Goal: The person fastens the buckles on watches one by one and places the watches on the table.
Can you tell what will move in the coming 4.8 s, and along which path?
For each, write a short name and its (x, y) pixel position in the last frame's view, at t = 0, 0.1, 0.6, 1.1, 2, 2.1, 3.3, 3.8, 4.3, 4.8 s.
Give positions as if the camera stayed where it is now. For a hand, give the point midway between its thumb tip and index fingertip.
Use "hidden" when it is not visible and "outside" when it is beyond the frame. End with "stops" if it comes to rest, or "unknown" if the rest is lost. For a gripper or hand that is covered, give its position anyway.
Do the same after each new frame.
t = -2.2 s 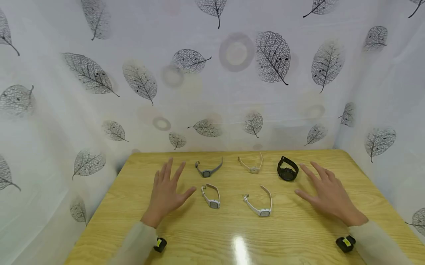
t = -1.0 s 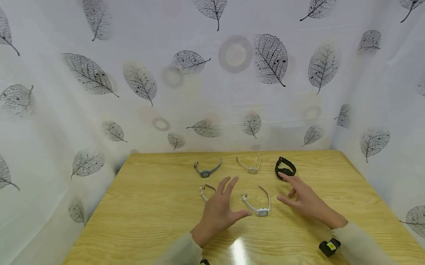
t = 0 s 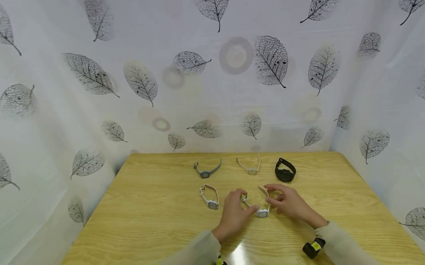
white wristwatch: (262, 210) (262, 210) (261, 211) (261, 210) (259, 204) (259, 203) (259, 198) (257, 198) (256, 196) (253, 196)
left hand: (253, 201) (253, 202) (252, 203) (251, 203) (250, 193) (250, 192) (248, 180) (245, 178) (249, 179) (253, 183)
right hand: (265, 193) (264, 194) (263, 197) (263, 197) (265, 190) (265, 189) (269, 178) (268, 180) (263, 180) (258, 185)

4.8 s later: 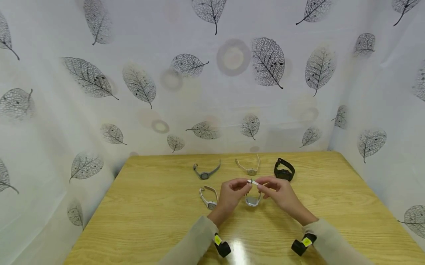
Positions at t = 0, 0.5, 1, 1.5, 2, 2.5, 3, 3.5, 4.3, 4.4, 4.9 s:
white wristwatch: (252, 197) (251, 197) (252, 194) (252, 194) (249, 192) (249, 187) stops

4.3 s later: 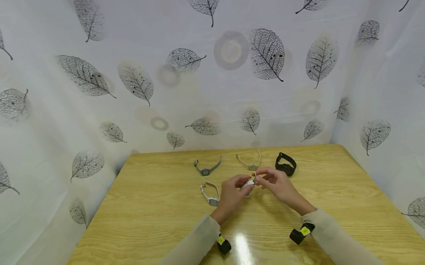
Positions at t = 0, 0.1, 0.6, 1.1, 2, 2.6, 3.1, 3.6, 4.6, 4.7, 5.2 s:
white wristwatch: (250, 184) (250, 184) (250, 185) (249, 185) (249, 187) (249, 188) (250, 191) (252, 193) (251, 185) stops

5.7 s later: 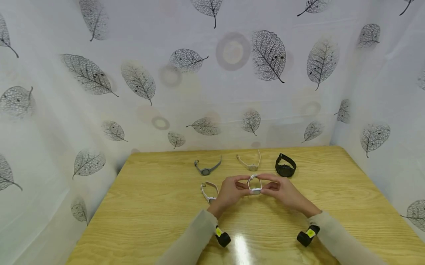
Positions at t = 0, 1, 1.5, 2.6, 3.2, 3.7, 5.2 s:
left hand: (253, 185) (253, 188) (253, 187) (245, 177) (226, 174) (208, 176) (204, 185)
right hand: (259, 184) (259, 186) (258, 186) (257, 176) (245, 172) (232, 173) (210, 186)

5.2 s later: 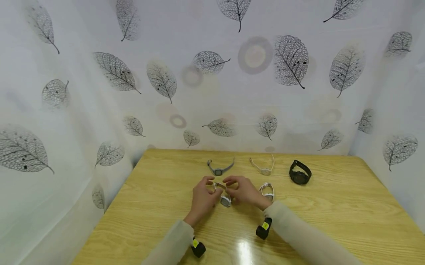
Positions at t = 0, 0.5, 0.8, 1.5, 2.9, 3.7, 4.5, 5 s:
white wristwatch: (224, 198) (225, 197) (225, 197) (226, 198) (232, 194) (231, 196) (233, 198) (234, 194)
left hand: (218, 185) (219, 189) (219, 189) (218, 191) (224, 179) (223, 180) (223, 181) (223, 176)
right hand: (224, 187) (224, 191) (223, 191) (226, 187) (236, 176) (237, 179) (238, 183) (237, 183)

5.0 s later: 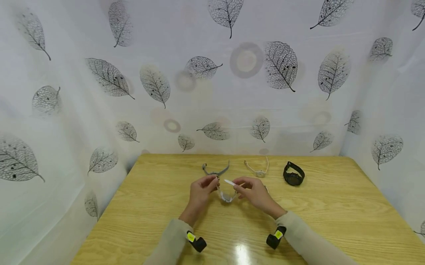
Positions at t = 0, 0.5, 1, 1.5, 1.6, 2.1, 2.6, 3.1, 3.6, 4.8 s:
white wristwatch: (227, 196) (230, 193) (231, 194) (230, 196) (230, 196) (230, 194) (229, 195) (230, 194) (229, 193) (227, 184)
left hand: (218, 179) (224, 179) (227, 181) (228, 183) (228, 183) (228, 181) (227, 181) (227, 184) (227, 182) (231, 183)
right hand: (232, 186) (233, 183) (233, 183) (232, 184) (231, 184) (231, 183) (230, 186) (231, 187) (231, 189) (231, 176)

